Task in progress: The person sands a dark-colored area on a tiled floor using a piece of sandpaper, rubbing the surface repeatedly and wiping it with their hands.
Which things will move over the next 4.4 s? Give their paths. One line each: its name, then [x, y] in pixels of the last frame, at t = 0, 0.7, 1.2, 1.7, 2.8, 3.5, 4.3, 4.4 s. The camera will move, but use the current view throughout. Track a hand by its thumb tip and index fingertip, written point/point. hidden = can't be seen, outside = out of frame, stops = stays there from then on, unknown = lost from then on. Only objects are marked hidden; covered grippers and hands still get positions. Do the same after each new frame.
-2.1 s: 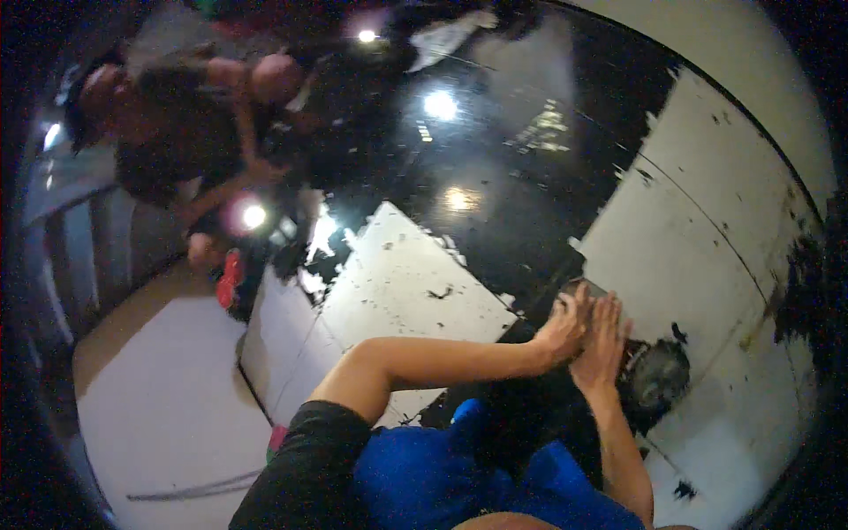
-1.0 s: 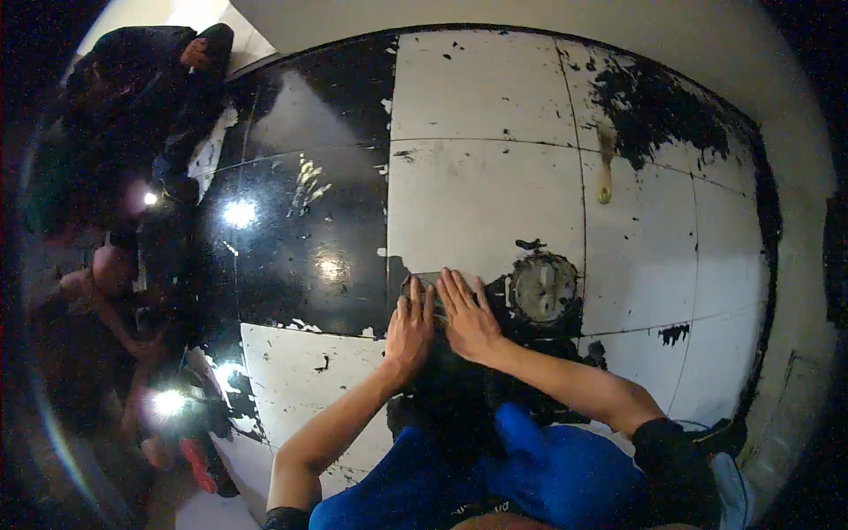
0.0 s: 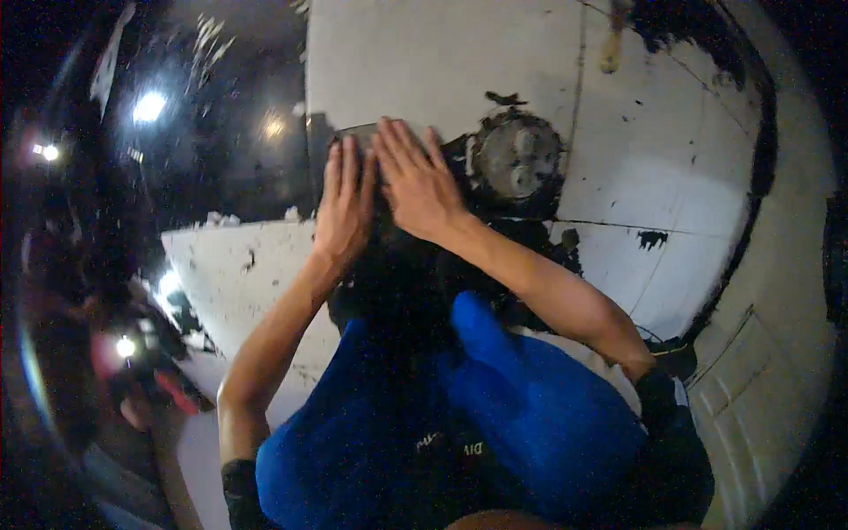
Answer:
grey sandpaper sheet: [364, 143] [376, 171] [365, 144] [383, 171] [370, 148] [370, 160] [360, 177] [360, 180]
left hand: [357, 192]/[370, 146] [370, 207]/[380, 164] [361, 188]/[370, 140] [374, 208]/[382, 164] [364, 185]/[373, 141] [368, 196]/[368, 157] [348, 203]/[360, 163] [345, 207]/[361, 168]
right hand: [386, 181]/[378, 132] [395, 194]/[385, 147] [390, 175]/[376, 129] [403, 196]/[392, 149] [394, 176]/[381, 132] [390, 187]/[379, 144] [365, 211]/[366, 161] [370, 216]/[368, 166]

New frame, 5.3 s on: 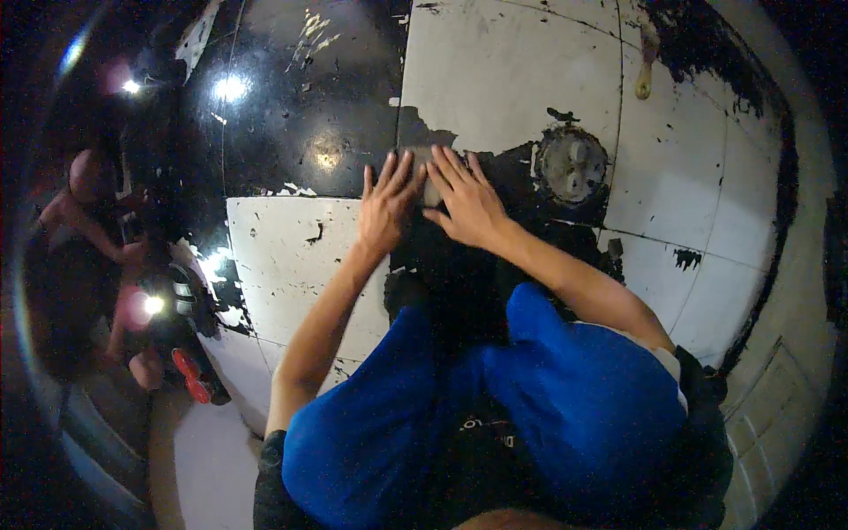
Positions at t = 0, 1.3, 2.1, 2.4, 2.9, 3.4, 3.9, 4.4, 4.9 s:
grey sandpaper sheet: [424, 172] [419, 169] [424, 133] [429, 104] [418, 136] [467, 128] [450, 179] [477, 166] [475, 170]
left hand: [415, 197]/[423, 159] [408, 227]/[404, 200] [362, 216]/[358, 192] [368, 224]/[362, 199] [368, 215]/[366, 191] [386, 218]/[389, 187] [486, 193]/[492, 148] [477, 186]/[483, 152] [471, 201]/[497, 165]
right hand: [429, 200]/[433, 155] [409, 201]/[401, 159] [425, 157]/[405, 115] [419, 172]/[398, 138] [419, 160]/[399, 124] [445, 142]/[461, 102] [438, 210]/[434, 168] [484, 195]/[484, 158] [472, 219]/[472, 187]

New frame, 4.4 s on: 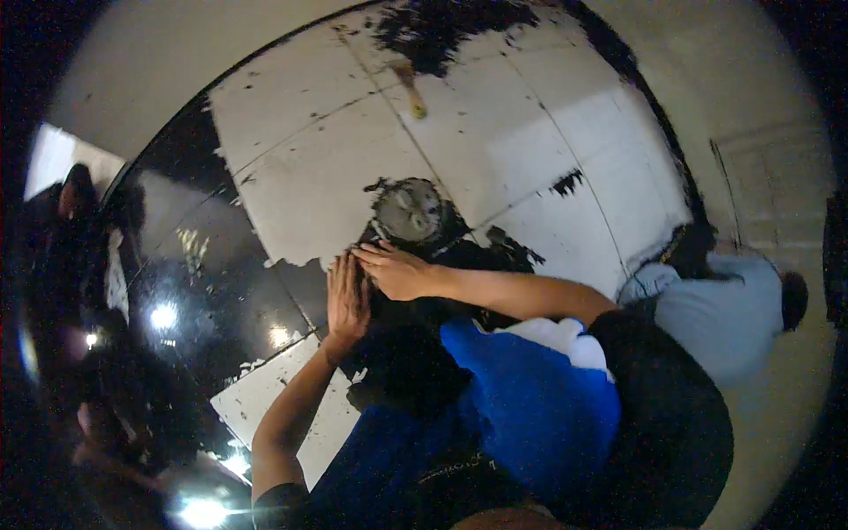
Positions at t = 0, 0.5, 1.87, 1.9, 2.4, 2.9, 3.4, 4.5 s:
grey sandpaper sheet: [355, 265] [357, 269] [349, 253] [350, 254] [323, 270] [379, 277] [340, 272] [368, 262]
left hand: [364, 279]/[351, 252] [371, 292]/[367, 254] [389, 279]/[380, 247] [389, 280]/[380, 249] [364, 279]/[355, 252] [389, 284]/[380, 256] [359, 283]/[341, 254] [397, 285]/[379, 251]
right hand: [376, 281]/[358, 256] [382, 304]/[367, 282] [393, 266]/[380, 258] [395, 266]/[382, 258] [401, 254]/[390, 246] [402, 206]/[393, 198] [389, 243]/[377, 240] [346, 267]/[326, 240]

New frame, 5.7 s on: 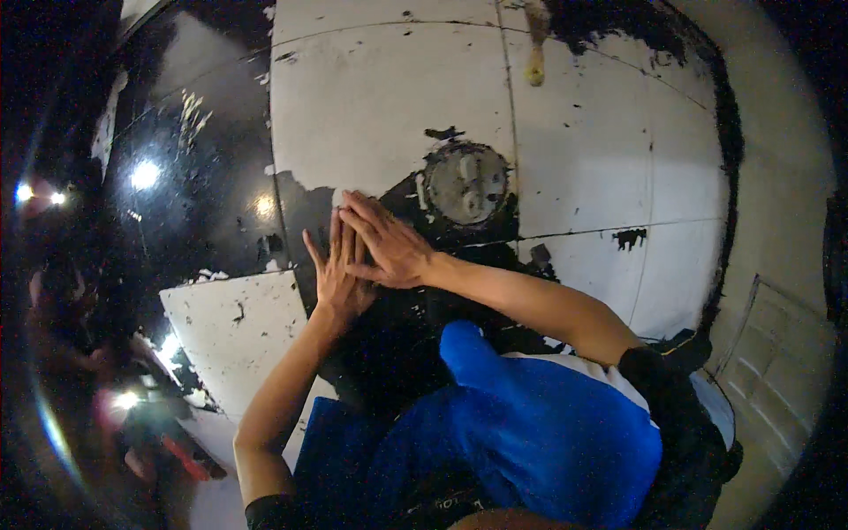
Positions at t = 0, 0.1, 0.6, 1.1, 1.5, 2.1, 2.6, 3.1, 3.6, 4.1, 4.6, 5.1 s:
grey sandpaper sheet: [355, 228] [350, 216] [351, 188] [356, 243] [340, 198] [362, 215] [383, 223] [399, 221] [398, 221] [386, 221] [385, 221] [401, 219]
yellow-handled scraper: [537, 46] [537, 46] [537, 46] [537, 46] [537, 46] [537, 46] [537, 46] [544, 46] [632, 164] [674, 273] [674, 273] [680, 267]
left hand: [367, 265]/[359, 212] [363, 253]/[357, 200] [363, 218]/[353, 162] [374, 278]/[349, 228] [367, 231]/[333, 171] [384, 253]/[345, 198] [387, 258]/[374, 213] [405, 254]/[370, 211] [401, 257]/[371, 214] [398, 254]/[367, 210] stops
right hand: [348, 266]/[344, 205] [347, 264]/[345, 198] [340, 224]/[339, 161] [350, 285]/[340, 221] [334, 221]/[340, 157] unknown

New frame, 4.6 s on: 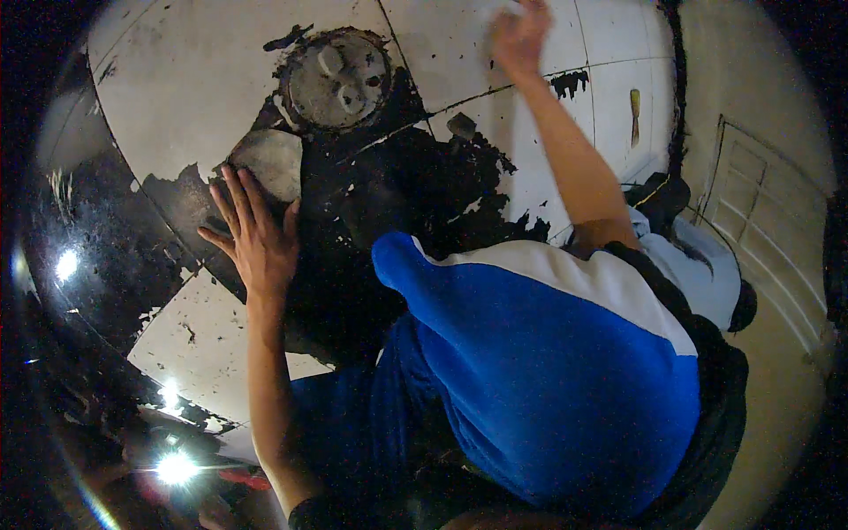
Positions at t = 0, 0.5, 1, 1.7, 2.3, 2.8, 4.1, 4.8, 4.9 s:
grey sandpaper sheet: [268, 164] [283, 154] [267, 157] [274, 157] [269, 162] [266, 212] [278, 223] stops
small dark sanding piece: [461, 126] [461, 126] [461, 126] [461, 126] [461, 126] [464, 117] [197, 142] [179, 140] [188, 151]
left hand: [293, 197]/[240, 164] [296, 196]/[242, 160] [294, 199]/[244, 163] [298, 199]/[243, 164] [290, 202]/[242, 157] [275, 257]/[243, 204] [287, 263]/[260, 229] stops
right hand: [490, 12]/outside [611, 106]/[618, 104] [626, 85]/[633, 83] [646, 81]/[658, 81] [453, 133]/[459, 98] [449, 118]/[469, 102] [203, 129]/[207, 109] [199, 127]/[203, 114] [204, 132]/[208, 117]

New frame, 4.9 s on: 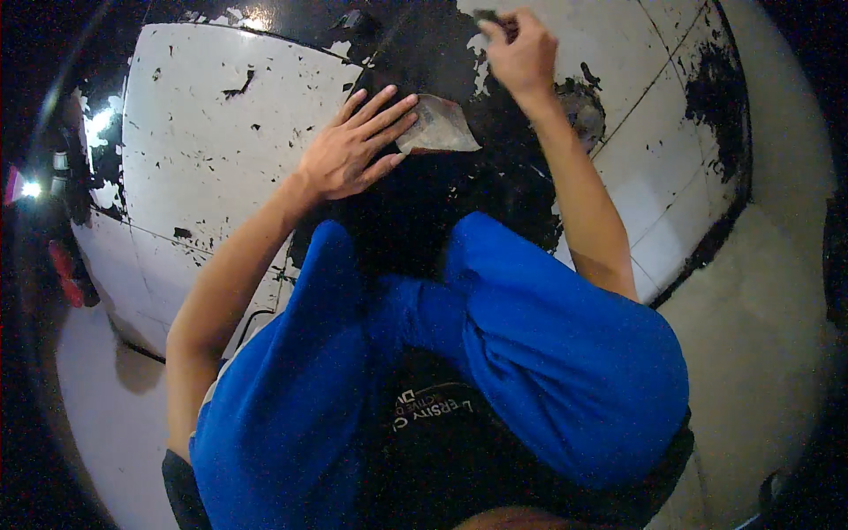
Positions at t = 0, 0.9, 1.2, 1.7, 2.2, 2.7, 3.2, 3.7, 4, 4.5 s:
small dark sanding piece: [489, 19] [485, 18] [521, 8] hidden hidden hidden hidden hidden hidden hidden
right hand: [489, 22]/[503, 23] [488, 19]/[503, 21] [512, 1]/[522, 3] [494, 14]/[500, 12] outside [491, 3]/[505, 3] [481, 8]/[498, 5] [489, 4]/[503, 2] [489, 8]/[503, 6] [499, 0]/outside

